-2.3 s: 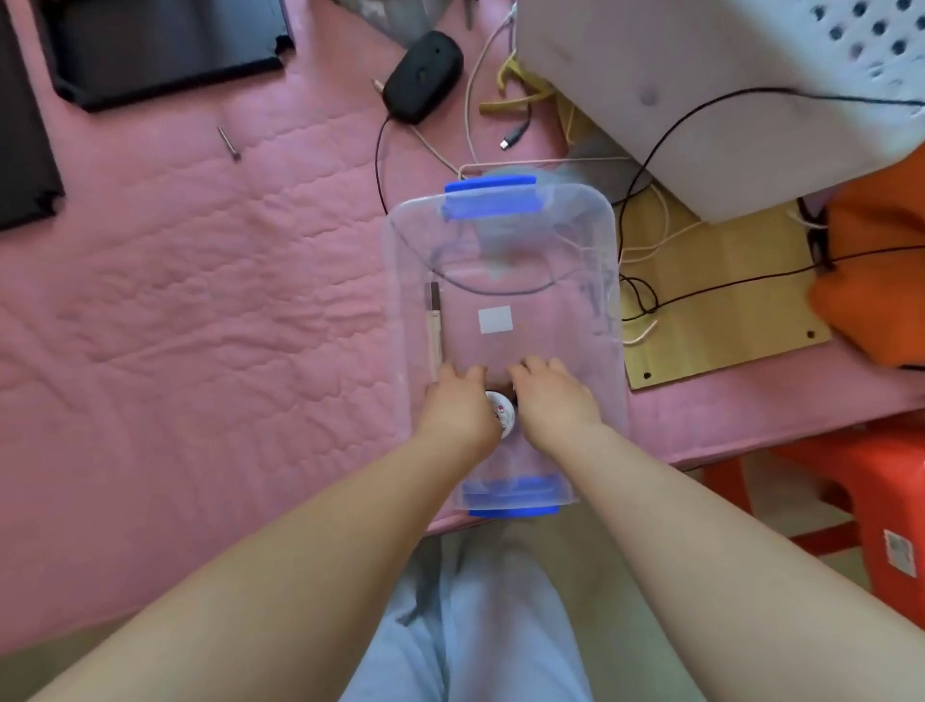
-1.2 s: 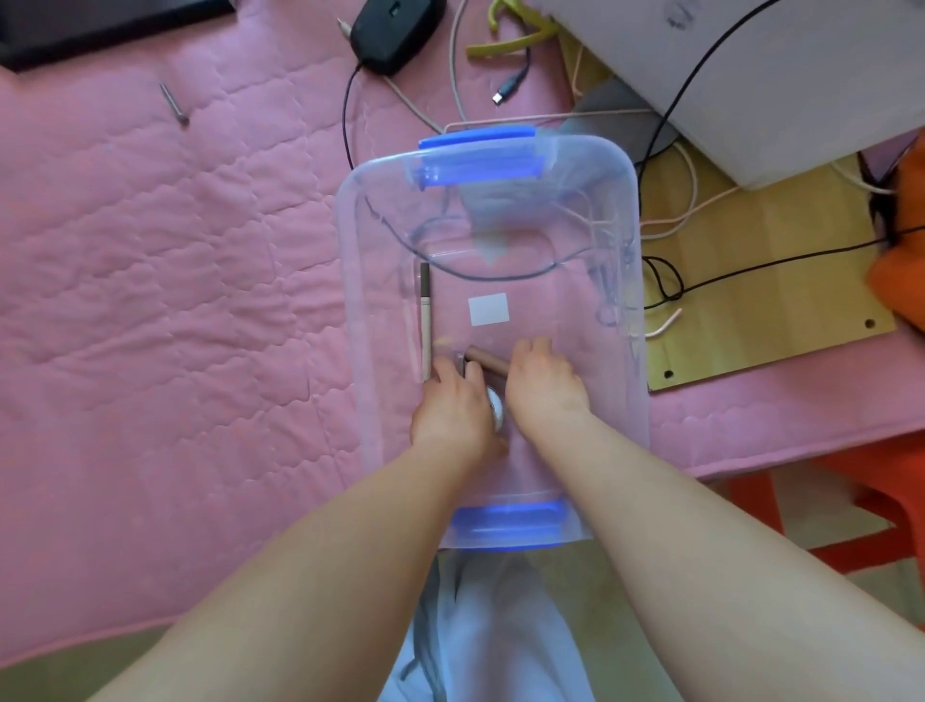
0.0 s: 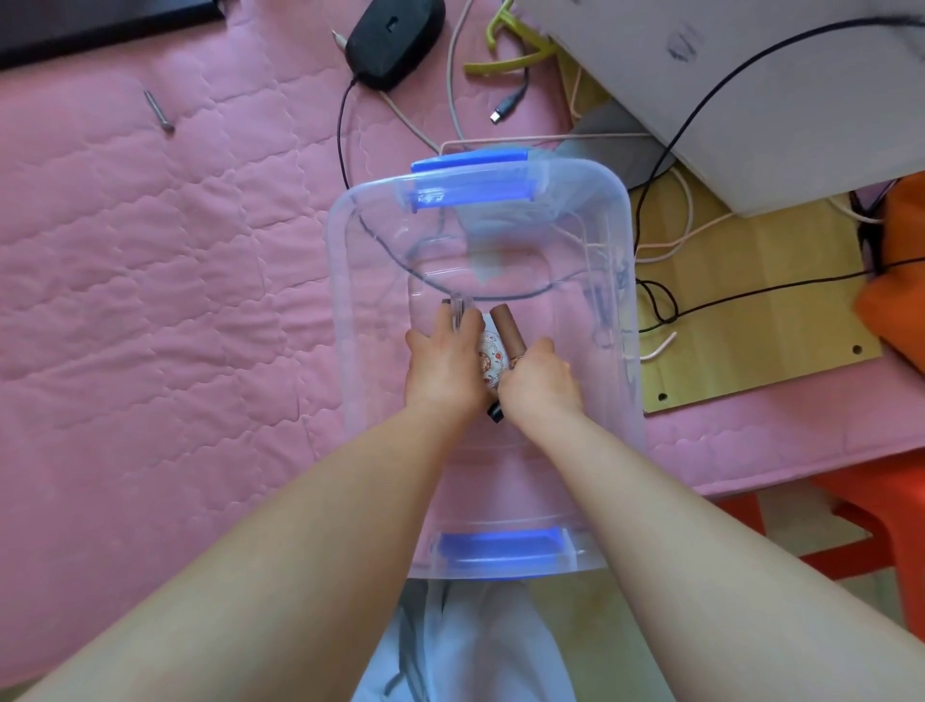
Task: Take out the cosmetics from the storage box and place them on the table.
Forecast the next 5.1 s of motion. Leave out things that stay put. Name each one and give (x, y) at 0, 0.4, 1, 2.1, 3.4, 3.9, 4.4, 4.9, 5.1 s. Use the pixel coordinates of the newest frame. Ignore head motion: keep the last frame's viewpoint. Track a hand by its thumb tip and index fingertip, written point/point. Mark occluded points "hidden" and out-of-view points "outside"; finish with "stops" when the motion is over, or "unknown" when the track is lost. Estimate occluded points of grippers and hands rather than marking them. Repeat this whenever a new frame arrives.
white floral round compact: (488, 352) (488, 347) (349, 382) hidden hidden hidden outside outside outside
brown tube with gold band: (510, 336) (524, 344) (446, 352) hidden hidden hidden outside outside outside
black lipstick: (497, 411) (496, 402) (439, 499) hidden hidden hidden outside outside outside
cream makeup pencil with dark cap: (445, 305) (421, 302) (207, 295) hidden hidden outside outside outside outside
small clear square case of orange eyeshadow: (458, 310) (439, 302) (210, 284) hidden hidden hidden outside outside outside
left hand: (483, 368)/(471, 322) (497, 367)/(460, 309) (393, 436)/(311, 326) unknown
right hand: (519, 371)/(532, 357) (507, 376)/(525, 368) (428, 427)/(415, 415) unknown

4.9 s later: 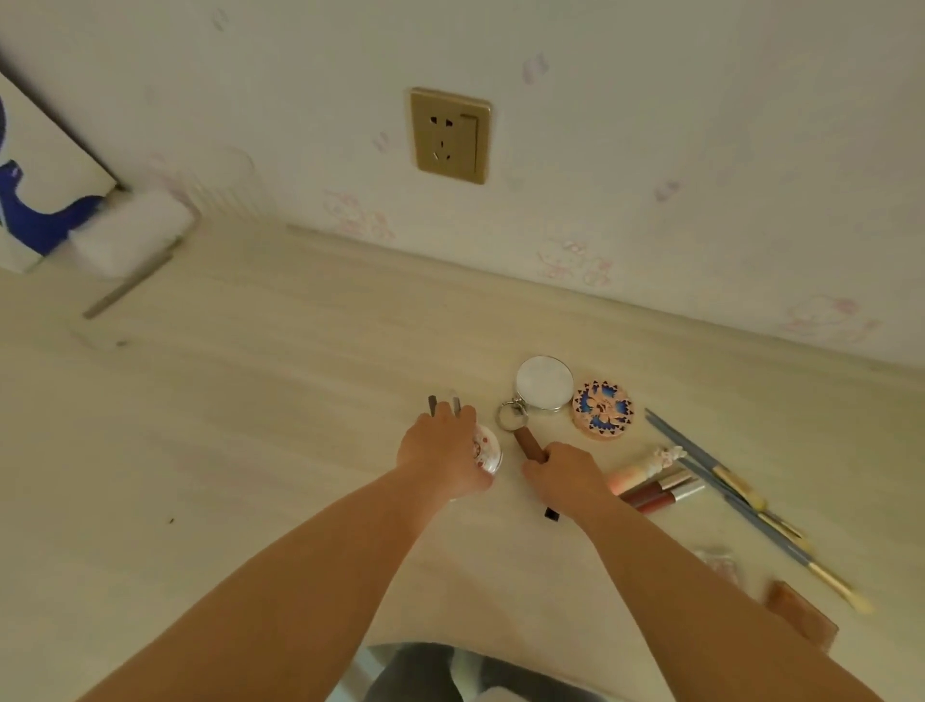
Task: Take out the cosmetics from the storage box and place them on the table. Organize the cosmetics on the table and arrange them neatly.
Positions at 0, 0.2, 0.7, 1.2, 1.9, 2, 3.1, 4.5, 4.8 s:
white floral round compact: (486, 450) (487, 448) (503, 452) (521, 462) (518, 462) (509, 462) (525, 459) (508, 411) (478, 391)
brown tube with gold band: (530, 446) (534, 445) (540, 448) (552, 441) hidden hidden (555, 449) stops
black lipstick: (552, 512) (554, 512) hidden hidden hidden hidden (594, 465) stops
cream makeup pencil with dark cap: (434, 407) (435, 404) (447, 416) (468, 409) (463, 397) (461, 395) (463, 390) (461, 458) (461, 458)
small clear square case of orange eyeshadow: (457, 405) (457, 403) (469, 411) (495, 411) (496, 419) (492, 415) hidden hidden hidden
left hand: (491, 474)/(469, 415) (493, 470)/(471, 416) (525, 486)/(486, 426) (509, 500)/(511, 427) (492, 471)/(500, 425) (485, 464)/(495, 419) (497, 462)/(515, 424) (506, 411)/(505, 375) (477, 363)/(485, 375)
right hand: (529, 459)/(537, 467) (530, 458)/(542, 463) (547, 459)/(560, 442) (556, 443)/(565, 433) (534, 433)/(541, 426) (526, 433)/(534, 429) (492, 467)/(545, 439) (479, 421)/(525, 396) (466, 391)/(488, 368)

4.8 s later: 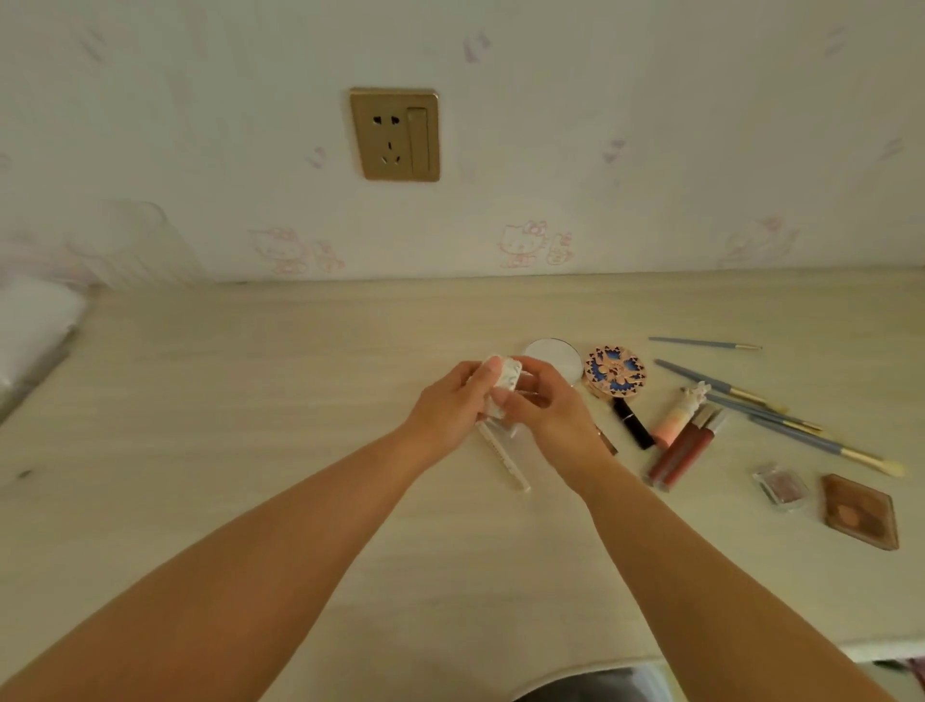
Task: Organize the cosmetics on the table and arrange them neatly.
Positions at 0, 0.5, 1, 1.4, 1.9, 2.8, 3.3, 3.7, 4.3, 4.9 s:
white floral round compact: (503, 386) (471, 394) (429, 474) (418, 461) (405, 451) (388, 443) (390, 446) (386, 441) (379, 388) (379, 340)
left hand: (497, 356)/(500, 370) (460, 342)/(473, 377) (455, 469)/(426, 413) (432, 460)/(408, 422) (422, 421)/(389, 420) (403, 422)/(376, 396) (383, 422)/(373, 384) (367, 419)/(362, 383) (369, 373)/(364, 334) (367, 323)/(354, 292)
right hand: (493, 390)/(505, 360) (477, 351)/(459, 382) (453, 401)/(409, 449) (441, 397)/(401, 435) (444, 399)/(425, 416) (413, 443)/(406, 399) (402, 438)/(389, 409) (399, 426)/(392, 403) (400, 374)/(392, 358) (407, 333)/(396, 315)

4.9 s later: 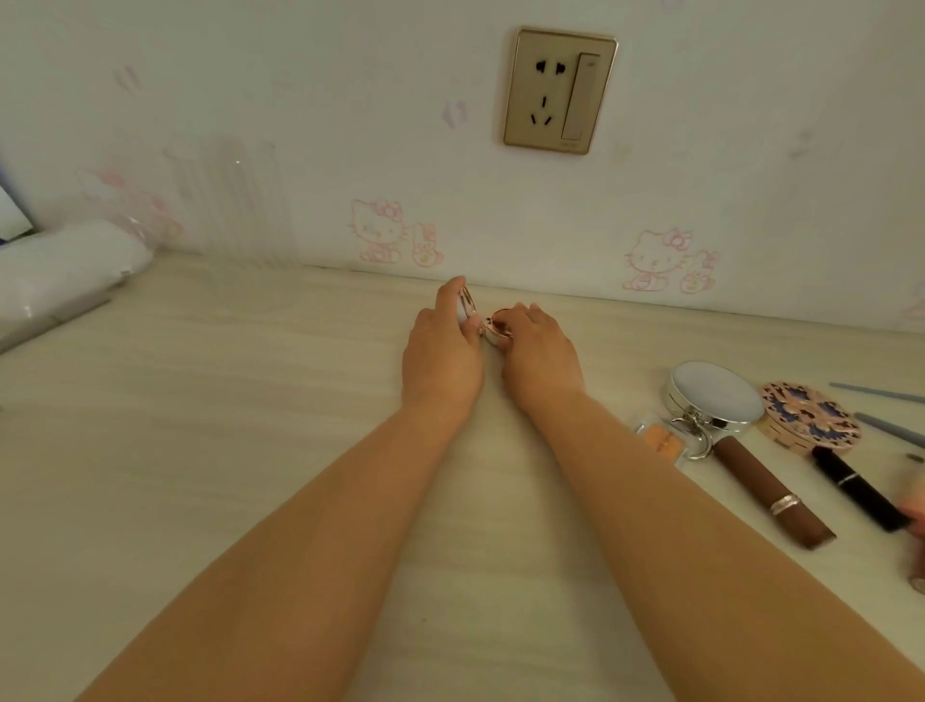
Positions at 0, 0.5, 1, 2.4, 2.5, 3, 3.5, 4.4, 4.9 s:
white floral round compact: (486, 326) (494, 308) (496, 306) (514, 309) stops
brown tube with gold band: (772, 492) (772, 492) (772, 492) (746, 462) (760, 459) (817, 466) (826, 463) stops
silver round compact with key ring: (714, 398) (714, 398) (714, 398) (720, 393) (720, 391) (716, 384) (743, 321) (540, 463) (552, 471)
left hand: (470, 309)/(460, 271) (489, 301)/(468, 265) (493, 309)/(467, 252) (716, 417)/(698, 368) (726, 409)/(712, 362) (765, 409)/(702, 340) (822, 380)/(752, 244) (598, 507)/(558, 377) (610, 523)/(578, 389)
right hand: (511, 335)/(497, 316) (517, 324)/(505, 302) (519, 324)/(512, 287) (765, 483)/(740, 456) (782, 485)/(758, 442) (786, 490)/(776, 435) (795, 428)/(767, 403) (556, 437)/(491, 446) (574, 441)/(498, 438)

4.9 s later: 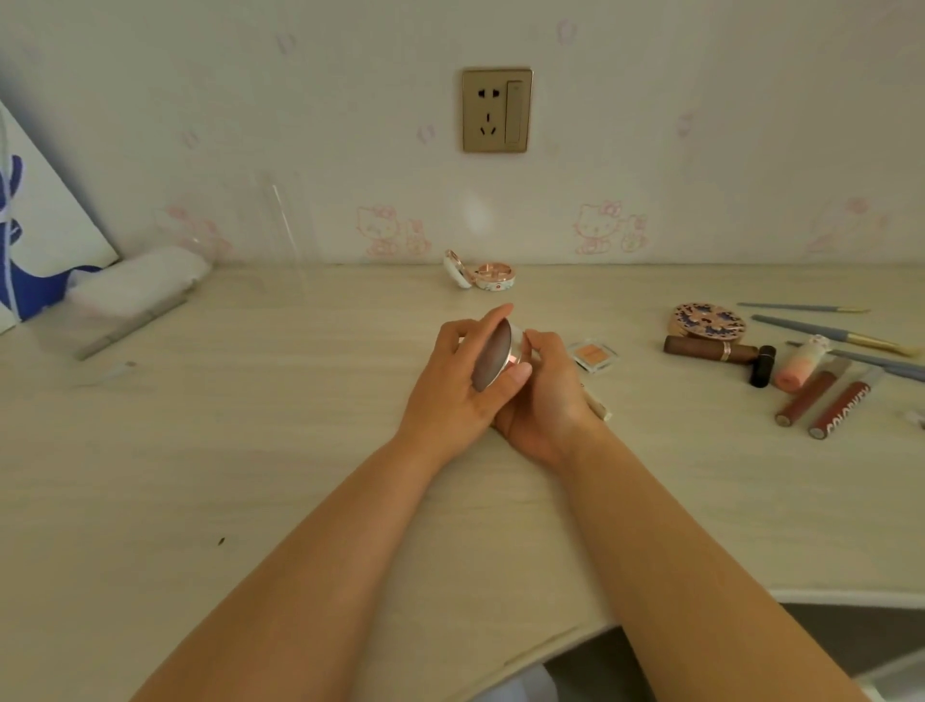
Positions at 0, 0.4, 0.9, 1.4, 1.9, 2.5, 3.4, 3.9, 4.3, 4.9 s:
silver round compact with key ring: (502, 356) (507, 360) (511, 354) (511, 354) (509, 355) (535, 325) (573, 276) stops
left hand: (526, 363)/(510, 297) (536, 368)/(521, 309) (534, 355)/(514, 301) (499, 329)/(476, 281) (477, 324)/(451, 280) (511, 288)/(497, 286) (561, 247)/(545, 267) (563, 251)/(540, 270) (557, 251)/(536, 271) (557, 261)/(528, 246)
right hand: (514, 334)/(463, 335) (511, 343)/(480, 339) (520, 343)/(488, 339) (545, 319)/(485, 336) (545, 336)/(506, 354) (576, 306)/(540, 327) (557, 283)/(595, 259) (558, 279)/(590, 263) (555, 276)/(582, 272) (552, 275)/(592, 262)

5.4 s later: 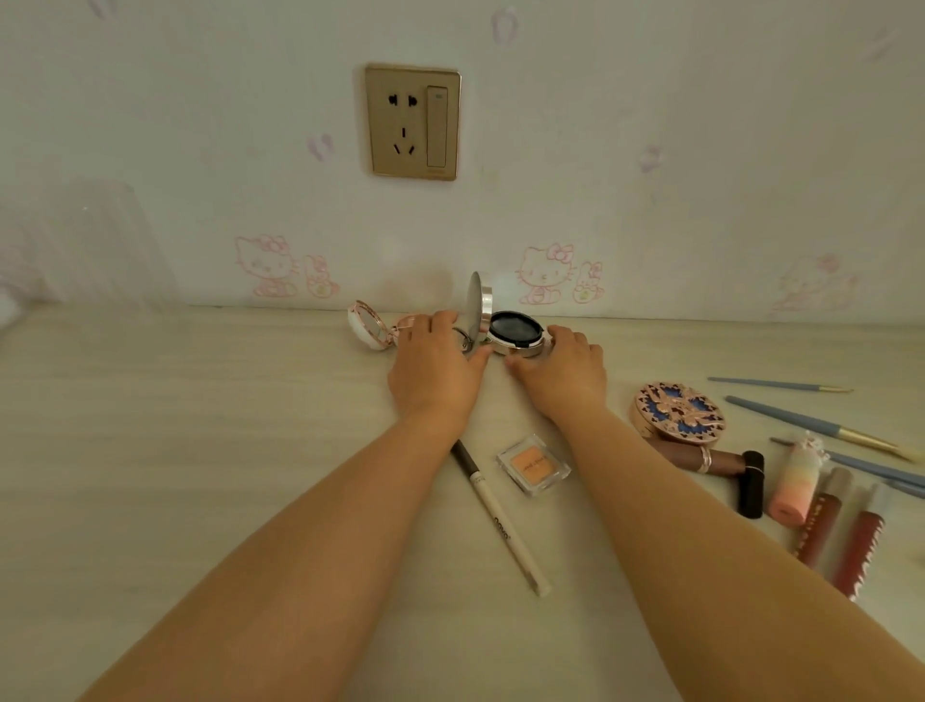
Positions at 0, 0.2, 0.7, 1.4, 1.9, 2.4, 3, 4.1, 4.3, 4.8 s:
ornate blue and rose-gold compact: (678, 414) (678, 414) (679, 412) (681, 409) (657, 358) (469, 404) (420, 475) (411, 499) (403, 519) (384, 491)
left hand: (485, 338)/(451, 312) (469, 353)/(460, 330) (595, 410)/(602, 377) (649, 424)/(646, 414) (686, 404)/(628, 335) (440, 370)/(466, 429) (456, 507)/(415, 389) (393, 494)/(393, 402) (451, 591)/(416, 416) (430, 543)/(394, 406)
right hand: (510, 350)/(548, 329) (535, 372)/(548, 342) (656, 408)/(642, 372) (720, 432)/(723, 426) (689, 414)/(699, 327) (410, 449)/(466, 355) (479, 401)/(366, 440) (407, 451)/(373, 471) (427, 433)/(351, 479) (416, 458)/(353, 500)

